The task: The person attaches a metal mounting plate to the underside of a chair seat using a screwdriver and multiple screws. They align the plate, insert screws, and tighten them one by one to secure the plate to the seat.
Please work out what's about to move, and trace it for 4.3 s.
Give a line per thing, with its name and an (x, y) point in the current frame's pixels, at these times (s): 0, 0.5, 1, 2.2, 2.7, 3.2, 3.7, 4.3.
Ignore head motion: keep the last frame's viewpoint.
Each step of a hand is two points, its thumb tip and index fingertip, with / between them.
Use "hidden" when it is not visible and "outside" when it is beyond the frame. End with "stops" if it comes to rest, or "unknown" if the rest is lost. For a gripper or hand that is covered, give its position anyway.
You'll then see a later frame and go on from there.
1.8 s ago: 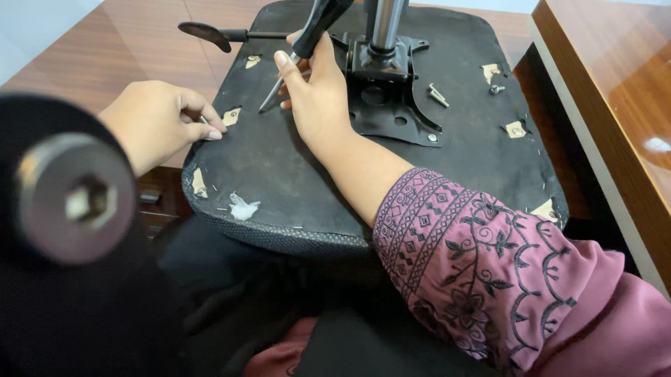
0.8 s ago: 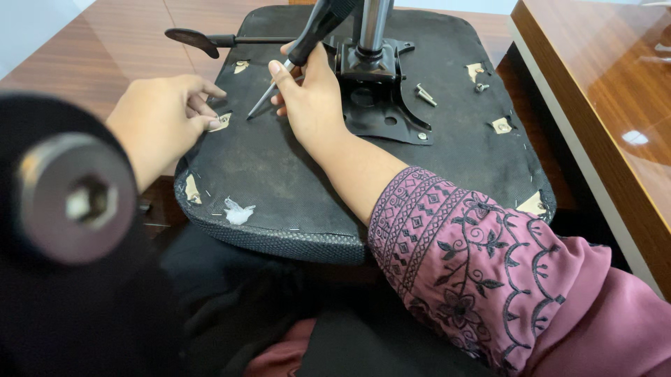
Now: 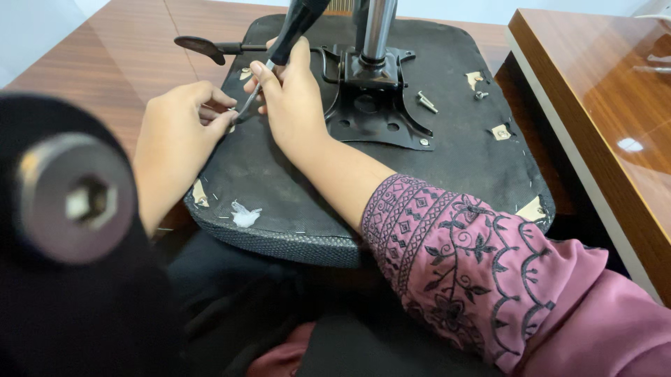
black-handled flathead screwdriver: (277, 57) (262, 40) (251, 43) (270, 42) (266, 40) (291, 50) (270, 58) (265, 62)
right hand: (257, 64)/(271, 49) (247, 48)/(269, 12) (236, 52)/(251, 9) (249, 44)/(257, 25) (253, 41)/(264, 16) (275, 44)/(279, 56) (254, 60)/(264, 75) (249, 66)/(262, 83)

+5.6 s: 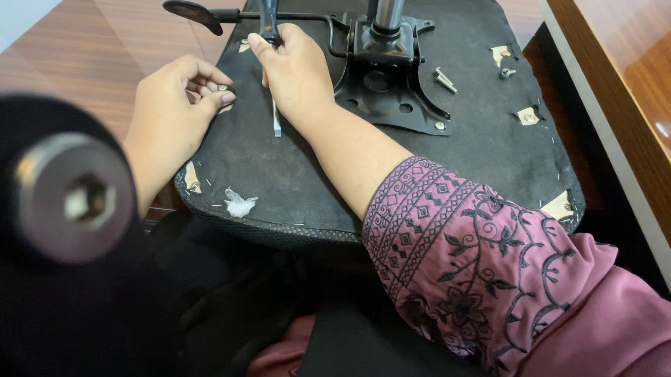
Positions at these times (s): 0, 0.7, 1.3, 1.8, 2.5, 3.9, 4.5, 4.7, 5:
black-handled flathead screwdriver: (269, 38) (267, 37) (266, 35) (266, 38) (267, 38) (243, 38) (228, 44) stops
right hand: (252, 37)/(265, 54) (249, 38)/(262, 52) (248, 39)/(262, 54) (248, 39)/(264, 55) (251, 38)/(263, 50) (241, 14)/(244, 12) (225, 22)/(222, 17) (223, 25)/(217, 11) (220, 26)/(216, 14)

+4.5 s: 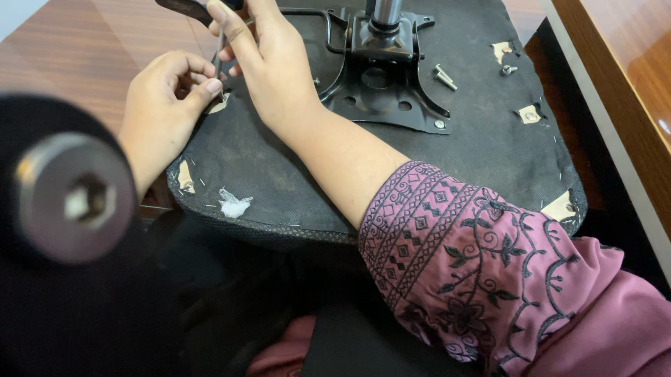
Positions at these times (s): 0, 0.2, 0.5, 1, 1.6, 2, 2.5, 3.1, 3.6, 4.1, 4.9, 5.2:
black-handled flathead screwdriver: (222, 36) (218, 38) (219, 39) (183, 12) (186, 17) (192, 20) (175, 24) (212, 33) (200, 18) (178, 21) (194, 29) (198, 31)
left hand: (217, 85)/(211, 79) (216, 84)/(210, 78) (219, 85)/(215, 78) (219, 87)/(211, 78) (215, 80)/(203, 76) (213, 78)/(203, 80) (212, 76)/(210, 77) (214, 78)/(216, 78) (216, 78)/(207, 74) (205, 77)/(206, 80) (212, 77)/(212, 81) (213, 76)/(208, 80)
right hand: (219, 13)/(216, 7) (217, 16)/(210, 1) (214, 17)/(210, 4) (178, 24)/(176, 4) (192, 42)/(186, 10) (196, 36)/(187, 6) (180, 47)/(193, 35) (202, 16)/(195, 28) (186, 25)/(182, 18) (184, 41)/(179, 20) (197, 37)/(186, 18) (193, 40)/(197, 35)

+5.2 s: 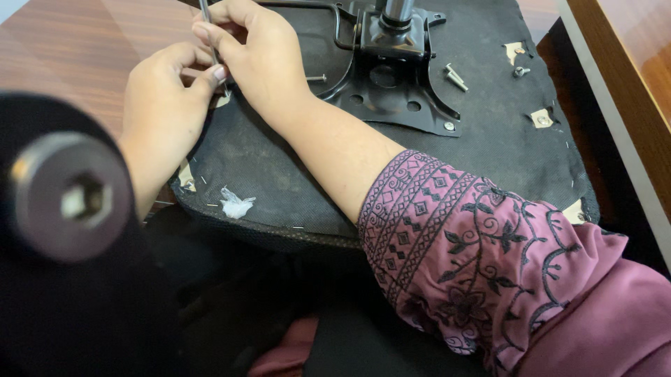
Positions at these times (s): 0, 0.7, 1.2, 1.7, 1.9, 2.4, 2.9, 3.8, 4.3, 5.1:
black-handled flathead screwdriver: (207, 21) (210, 8) outside outside outside outside outside outside outside outside
left hand: (220, 68)/(215, 72) (221, 62)/(221, 63) (226, 75)/(223, 69) (232, 77)/(228, 64) (234, 79)/(224, 74) (235, 76)/(228, 68) (236, 73)/(228, 70) (232, 74)/(231, 69) (229, 76)/(224, 62) (225, 95)/(236, 37)
right hand: (201, 30)/(205, 25) (211, 22)/outside (217, 35)/outside (215, 36)/(196, 17) (218, 32)/(203, 21) (215, 37)/(222, 33) (212, 32)/(213, 30) (208, 30)/(230, 33) outside outside

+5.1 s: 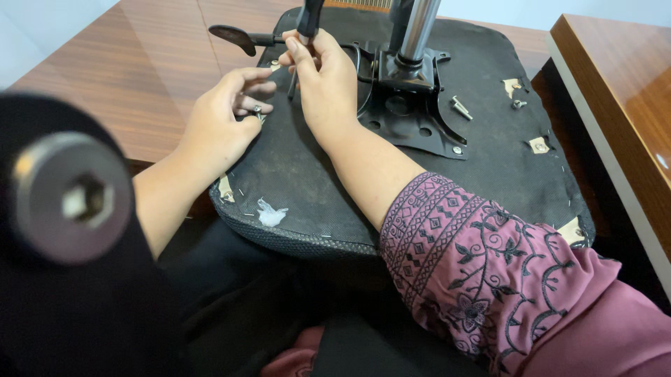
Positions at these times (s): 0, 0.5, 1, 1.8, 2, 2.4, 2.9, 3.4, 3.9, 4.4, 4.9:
black-handled flathead screwdriver: (305, 34) (304, 35) (304, 33) (300, 37) (300, 38) (297, 36) (286, 50) (283, 52) (275, 60) (265, 67) (259, 63)
left hand: (255, 120)/(267, 72) (264, 109)/(244, 89) (263, 108)/(256, 76) (263, 111)/(255, 90) (259, 111)/(270, 94) (262, 109)/(252, 99) (256, 108)/(249, 103) (257, 111)/(248, 103) (248, 106)/(246, 97) (254, 108)/(253, 100) (259, 111)/(252, 105)
right hand: (291, 42)/(285, 37) (289, 40)/(284, 42) (291, 40)/(284, 36) (287, 40)/(281, 38) (286, 41)/(280, 39) (284, 40)/(279, 39) (276, 42)/(271, 43) (272, 44)/(268, 52) (272, 42)/(265, 51) (260, 51)/(256, 58) (251, 59)/(248, 53)

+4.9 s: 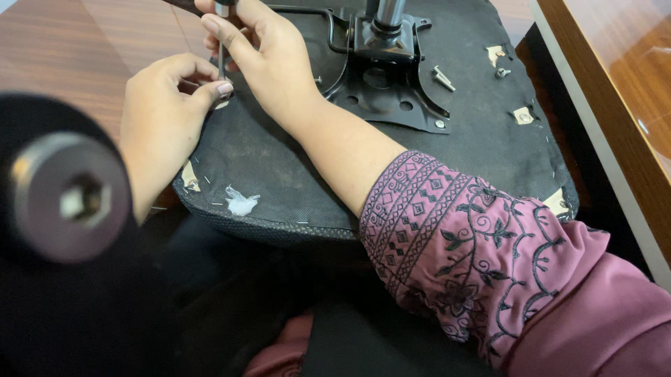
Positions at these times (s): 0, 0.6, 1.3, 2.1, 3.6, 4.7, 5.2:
black-handled flathead screwdriver: (221, 29) (215, 14) (201, 18) (197, 25) (213, 29) (219, 29) (216, 34)
left hand: (226, 86)/(218, 80) (220, 80)/(212, 80) (224, 86)/(212, 87) (221, 77)/(217, 73) (220, 70)/(222, 63) stops
right hand: (212, 25)/(208, 18) (207, 38)/outside (188, 36)/(206, 32) (191, 36)/(198, 32) (205, 29)/(219, 27) (215, 20)/(207, 23) (210, 21)/(212, 30)

